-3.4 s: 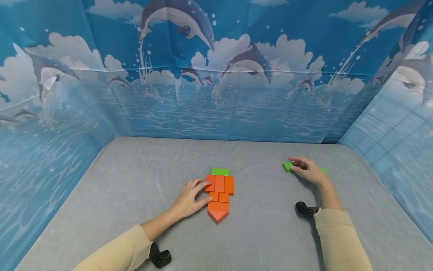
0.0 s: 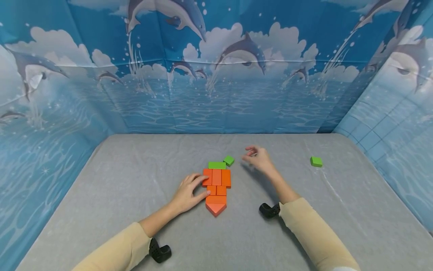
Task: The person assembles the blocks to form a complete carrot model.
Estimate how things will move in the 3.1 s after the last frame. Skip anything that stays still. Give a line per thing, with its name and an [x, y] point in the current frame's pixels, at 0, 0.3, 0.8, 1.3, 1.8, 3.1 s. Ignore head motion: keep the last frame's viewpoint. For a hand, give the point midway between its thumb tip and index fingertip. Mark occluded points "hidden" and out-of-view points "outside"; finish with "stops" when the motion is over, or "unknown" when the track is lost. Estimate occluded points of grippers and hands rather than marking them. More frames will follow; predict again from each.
small green square block: [317, 161] [316, 161] [316, 161] [310, 158] [252, 146] [207, 159]
right hand: [252, 153] [298, 149] [325, 159] [318, 156] [261, 146] [215, 157]

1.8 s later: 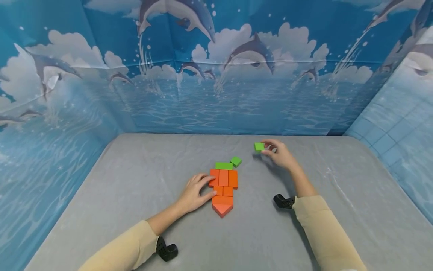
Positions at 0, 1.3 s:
small green square block: [259, 147] [214, 159]
right hand: [268, 147] [222, 158]

